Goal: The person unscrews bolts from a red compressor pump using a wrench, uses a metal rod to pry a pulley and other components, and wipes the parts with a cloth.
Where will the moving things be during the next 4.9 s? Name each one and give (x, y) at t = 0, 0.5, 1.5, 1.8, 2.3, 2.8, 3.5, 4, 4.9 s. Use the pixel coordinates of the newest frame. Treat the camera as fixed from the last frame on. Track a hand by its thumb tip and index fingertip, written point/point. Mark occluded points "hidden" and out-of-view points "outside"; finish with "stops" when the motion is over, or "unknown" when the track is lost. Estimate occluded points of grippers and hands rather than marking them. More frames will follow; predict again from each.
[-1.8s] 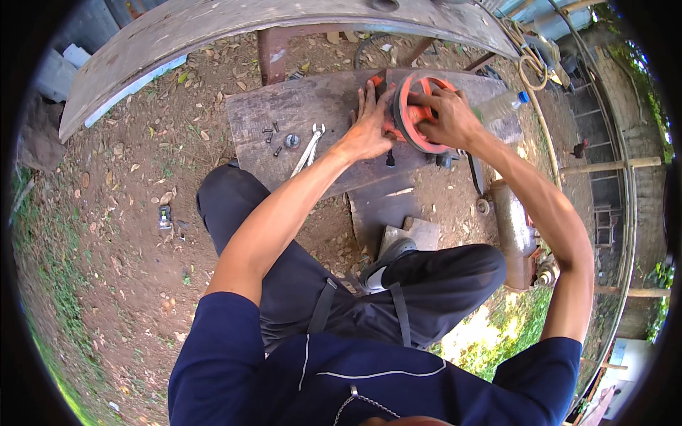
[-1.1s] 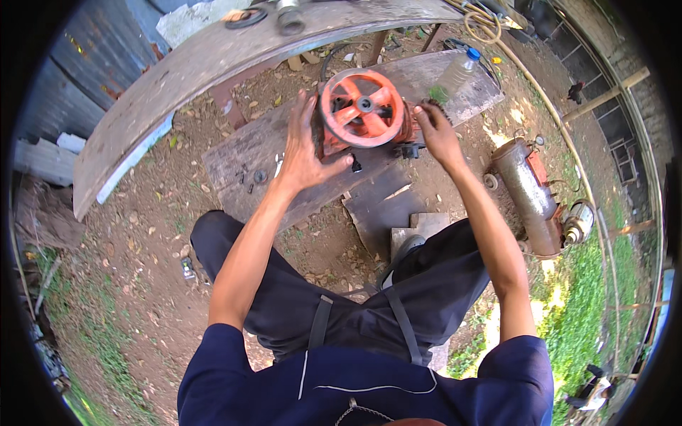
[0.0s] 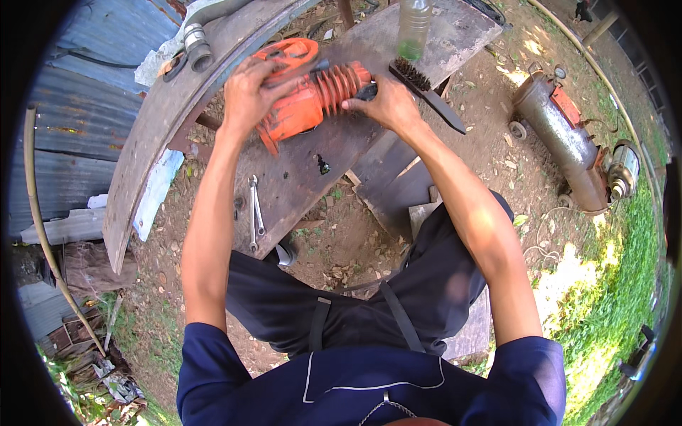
red compressor pump with pulley: (307, 98) (298, 94) (258, 132) (262, 131) (264, 116) stops
left hand: (295, 81)/(277, 67) (287, 60)/(270, 52) (255, 174)/(223, 162) (225, 140)/(222, 123) (222, 131)/(221, 127) (229, 100)/(229, 80) (234, 99)/(242, 84) (230, 95)/(236, 81) (230, 95)/(226, 74)
right hand: (346, 108)/(375, 88) (338, 88)/(377, 69) (262, 109)/(242, 101) (244, 128)/(232, 119) (261, 61)/(265, 52) (298, 95)/(297, 84) (296, 92)/(300, 80) (291, 91)/(301, 78) (300, 81)/(317, 78)

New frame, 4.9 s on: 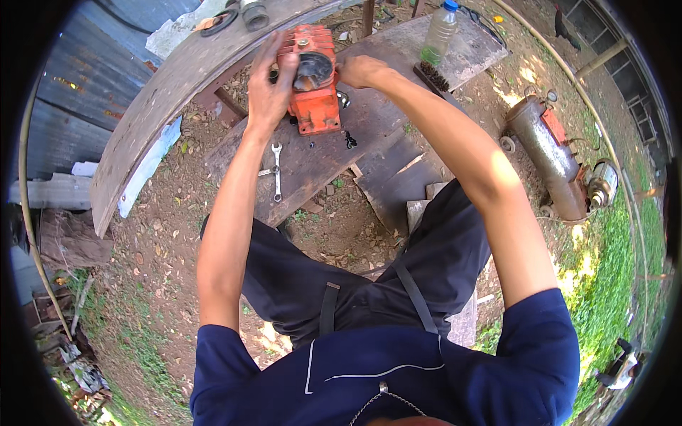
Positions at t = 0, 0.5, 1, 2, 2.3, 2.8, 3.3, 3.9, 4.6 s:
red compressor pump with pulley: (312, 83) (306, 94) (307, 94) (301, 93) (306, 87) (322, 84) stops
large silver combination wrench: hidden hidden hidden hidden hidden hidden (398, 82) (411, 83) (350, 122)
left hand: (292, 54)/(287, 37) (282, 110)/(261, 100) (280, 121)/(267, 97) (279, 123)/(268, 109) (293, 123)/(280, 107) (314, 130)/(284, 111) (310, 135)/(279, 109) (272, 98)/(260, 91) (294, 126)/(271, 100)
right hand: (336, 65)/(347, 67) (276, 82)/(299, 30) (288, 69)/(293, 49) (291, 76)/(288, 57) (306, 64)/(302, 43) (333, 68)/(329, 46) (408, 81)/(416, 71) (413, 101)/(415, 95) (356, 143)/(357, 142)

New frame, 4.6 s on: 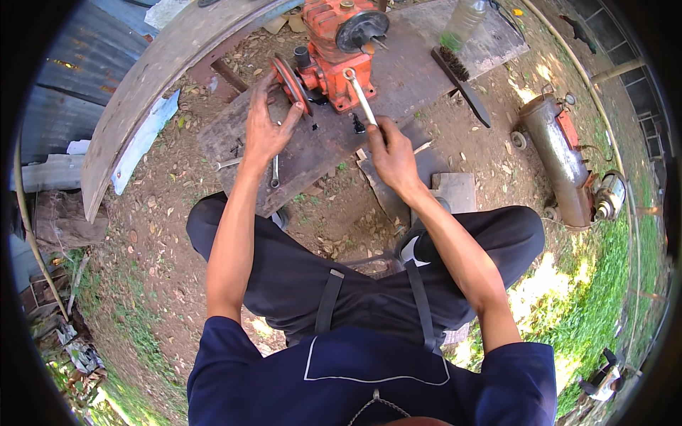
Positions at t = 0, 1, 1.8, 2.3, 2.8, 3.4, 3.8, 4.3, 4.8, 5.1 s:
large silver combination wrench: (363, 102) (354, 119) (381, 109) (326, 122) (353, 111) (367, 86) (339, 89) (337, 99) (380, 82) (378, 80)
left hand: (300, 103)/(275, 73) (355, 54)/outside (362, 51)/outside (389, 36)/outside (366, 40)/outside (368, 40)/outside (383, 37)/outside unknown
right hand: (368, 126)/(369, 125) (354, 135)/(347, 143) (360, 125)/(347, 138) (324, 139)/(324, 158) (353, 123)/(353, 147) (359, 104)/(353, 112) (344, 105)/(344, 117) (347, 111)/(349, 120) (364, 98)/(357, 117) (371, 93)/(362, 115)

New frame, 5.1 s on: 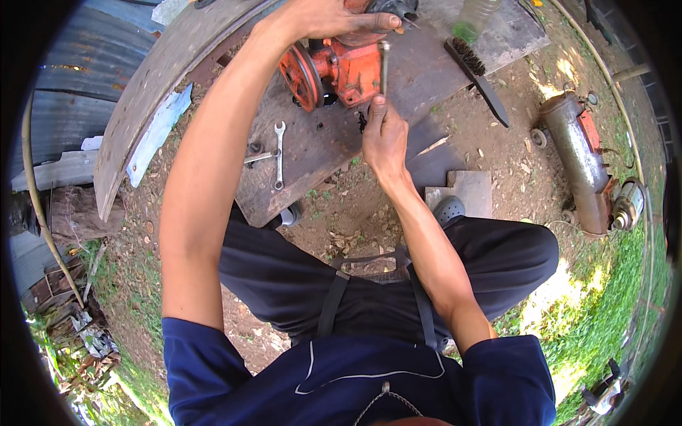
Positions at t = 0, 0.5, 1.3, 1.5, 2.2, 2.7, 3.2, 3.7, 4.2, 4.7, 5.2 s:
red compressor pump with pulley: (344, 58) (342, 59) (348, 55) (353, 52) (357, 50) (350, 52) (354, 51) (348, 54) (335, 64) (330, 71) (333, 70)
large silver combination wrench: (383, 78) (363, 72) (367, 83) (364, 78) (421, 71) (383, 77) (372, 110) (384, 128) (390, 108) (404, 63) (408, 85)
left hand: (396, 26)/outside (389, 26)/outside (408, 21)/outside (424, 20)/outside (432, 8)/outside (416, 8)/outside (422, 7)/outside (410, 11)/outside (358, 25)/outside (355, 32)/outside unknown
right hand: (374, 93)/(366, 114) (355, 89)/(352, 110) (377, 105)/(377, 95) (370, 102)/(371, 94) (401, 88)/(385, 102) (368, 94)/(359, 109) (386, 108)/(363, 159) (397, 112)/(366, 135) (385, 121)/(392, 112) (413, 80)/(409, 63) (411, 88)/(398, 72)

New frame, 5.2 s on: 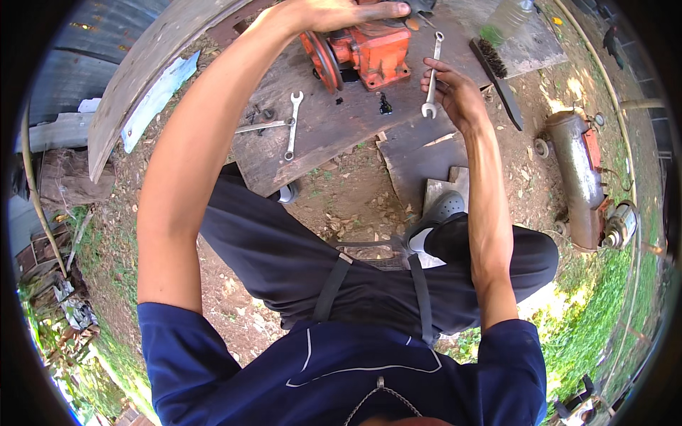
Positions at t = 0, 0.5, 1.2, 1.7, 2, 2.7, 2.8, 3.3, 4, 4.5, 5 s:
red compressor pump with pulley: (370, 44) (374, 44) (368, 42) (367, 40) (369, 40) (370, 39) (374, 39) (378, 38) (370, 39) (381, 41) (389, 36)
large silver combination wrench: (434, 75) (438, 82) (376, 71) (374, 65) (377, 63) (415, 65) (385, 64) (388, 60) (383, 64) (413, 78) (409, 81)
right hand: (436, 78)/(425, 61) (424, 90)/(424, 93) (387, 101)/(388, 94) (385, 94)/(387, 87) (390, 91)/(392, 85) (396, 88)/(394, 94) (385, 89)/(388, 98) (383, 74)/(383, 91) (383, 77)/(379, 93) (414, 97)/(413, 102) (404, 97)/(395, 108)

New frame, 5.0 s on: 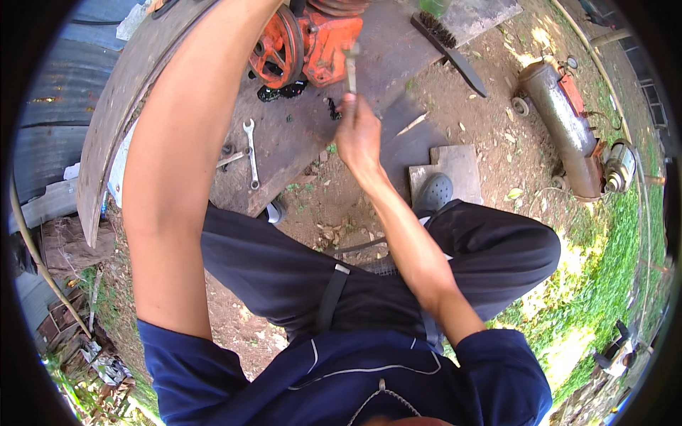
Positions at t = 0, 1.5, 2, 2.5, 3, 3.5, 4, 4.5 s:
red compressor pump with pulley: (318, 38) (314, 37) (310, 43) (304, 48) (297, 42) (298, 41) (303, 38) (328, 14)
large silver combination wrench: (352, 78) (317, 66) hidden hidden hidden outside outside hidden
left hand: outside outside outside (318, 4)/outside (263, 28)/outside (280, 79)/(236, 68) (318, 95)/(264, 71) (292, 5)/outside
right hand: (349, 96)/(346, 109) (310, 77)/(321, 94) outside outside outside outside outside outside

